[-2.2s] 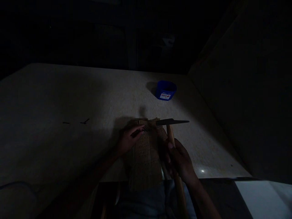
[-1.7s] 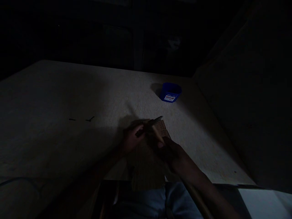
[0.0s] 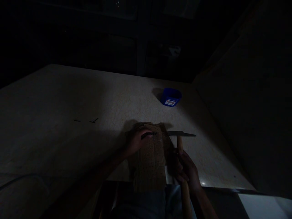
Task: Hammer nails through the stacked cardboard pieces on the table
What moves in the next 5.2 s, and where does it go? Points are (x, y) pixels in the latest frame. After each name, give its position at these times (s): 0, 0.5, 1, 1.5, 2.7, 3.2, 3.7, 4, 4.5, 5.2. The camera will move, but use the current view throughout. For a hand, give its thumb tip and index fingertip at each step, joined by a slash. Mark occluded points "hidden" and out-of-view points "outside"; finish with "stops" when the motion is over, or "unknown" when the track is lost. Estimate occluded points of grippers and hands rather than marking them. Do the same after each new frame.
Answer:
small dark nail: (92, 122) (92, 122) (92, 122) (92, 122) (92, 122) (89, 125) (98, 120) (136, 121) (147, 130) (148, 133)
left hand: (151, 136)/(152, 133) (151, 136)/(153, 135) (152, 137)/(153, 132) (154, 137)/(157, 132) (121, 128)/(123, 121) (91, 124)/(94, 126) (98, 122)/(99, 117) (138, 123)/(135, 123) (147, 132)/(145, 129) (146, 134)/(149, 133)
right hand: (181, 151)/(176, 155) (179, 150)/(175, 152) (179, 149)/(176, 155) (179, 150)/(176, 153) (180, 151)/(179, 155) (179, 152)/(179, 156) (180, 152)/(176, 153) (180, 150)/(176, 151) stops

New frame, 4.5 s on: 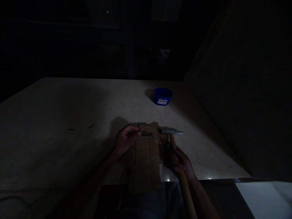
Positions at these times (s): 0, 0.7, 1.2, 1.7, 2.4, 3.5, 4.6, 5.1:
hammer with wooden handle: (177, 158) (177, 159) (177, 160) (175, 159) (157, 154) (163, 154) (166, 157) (185, 159)
left hand: (140, 132)/(138, 130) (139, 136)/(143, 133) (140, 136)/(143, 133) (140, 136)/(141, 131) (139, 137)/(140, 131) (140, 137)/(141, 131) (144, 139)/(146, 132) (91, 129)/(92, 127)
right hand: (173, 146)/(169, 146) (173, 146)/(169, 146) (173, 146)/(169, 146) (172, 146)/(169, 150) (148, 147)/(148, 153) (158, 144)/(155, 147) (164, 143)/(159, 146) (179, 148)/(175, 147)

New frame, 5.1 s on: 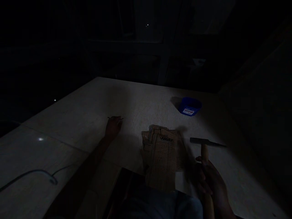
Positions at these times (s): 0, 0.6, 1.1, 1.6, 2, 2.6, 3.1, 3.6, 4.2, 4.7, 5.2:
hammer with wooden handle: (206, 175) (209, 180) (208, 178) (206, 177) (203, 176) (184, 163) (181, 158) (176, 159) (180, 161) (189, 164) (191, 163)
small dark nail: (121, 118) (136, 120) (159, 134) (161, 136) (160, 136) (160, 137) hidden hidden hidden hidden hidden
left hand: (123, 121)/(123, 119) (136, 122)/(137, 121) (158, 135)/(158, 134) (160, 137)/(163, 137) (159, 137)/(161, 134) (158, 137)/(160, 137) (158, 138)/(160, 135) (157, 139)/(159, 133) (159, 139)/(160, 135) (140, 124)/(145, 117) (108, 119)/(110, 118)
right hand: (202, 161)/(196, 160) (205, 164)/(204, 174) (205, 162)/(202, 167) (204, 161)/(199, 162) (199, 160)/(197, 162) (177, 152)/(176, 160) (173, 147)/(171, 155) (167, 148)/(164, 151) (173, 149)/(172, 155) (185, 152)/(181, 156) (186, 154)/(183, 157)

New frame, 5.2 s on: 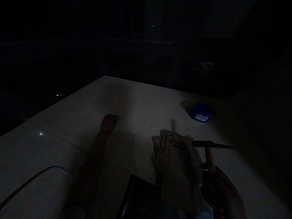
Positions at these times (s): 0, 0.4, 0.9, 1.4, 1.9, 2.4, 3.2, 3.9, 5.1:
hammer with wooden handle: (214, 177) (209, 177) (216, 187) (210, 183) (212, 185) (210, 185) (209, 181) (195, 172) (205, 178)
small dark nail: (117, 118) (135, 124) (171, 135) (175, 141) (173, 140) (174, 143) (173, 144) hidden hidden
left hand: (116, 120)/(118, 119) (120, 116)/(122, 117) (171, 136)/(167, 140) (175, 145)/(174, 139) (174, 140)/(172, 139) (172, 142)/(174, 141) (171, 144)/(174, 140) (168, 146)/(169, 142) (175, 146)/(176, 144)
right hand: (208, 167)/(202, 168) (204, 166)/(198, 168) (211, 171)/(204, 173) (207, 168)/(200, 172) (207, 169)/(203, 177) (206, 169)/(201, 175) (205, 167)/(198, 172) (184, 160)/(176, 158) (204, 162)/(198, 168)

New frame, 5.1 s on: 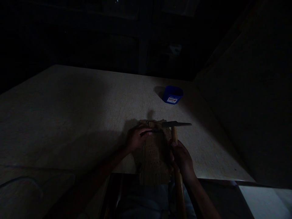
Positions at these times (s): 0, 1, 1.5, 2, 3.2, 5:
hammer with wooden handle: (176, 154) (173, 158) (173, 158) (183, 158) (215, 170) (176, 128)
stack of cardboard pieces: (153, 151) (153, 151) (153, 151) (153, 151) (178, 144) (208, 138)
left hand: (151, 133)/(152, 131) (149, 133)/(150, 131) (149, 133)/(150, 130) (150, 133)/(152, 129) (169, 139)/(159, 128) (159, 126)/(159, 124)
right hand: (173, 141)/(170, 147) (172, 144)/(168, 148) (172, 144)/(168, 152) (184, 144)/(179, 150) (229, 161)/(214, 161) (179, 122)/(177, 120)

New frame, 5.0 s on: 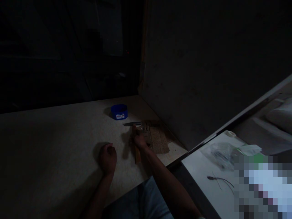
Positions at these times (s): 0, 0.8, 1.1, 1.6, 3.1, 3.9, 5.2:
stack of cardboard pieces: (154, 137) (154, 137) (154, 137) (154, 137) (157, 141) (86, 172) outside
left hand: (111, 148)/(112, 145) (112, 147)/(113, 146) (112, 147)/(113, 146) (112, 148)/(114, 147) (151, 139)/(147, 139) (65, 190)/(60, 184) outside
right hand: (131, 134)/(129, 133) (135, 153)/(130, 144) (139, 172)/(134, 162) outside (167, 139)/(167, 137) (112, 156)/(113, 149) unknown

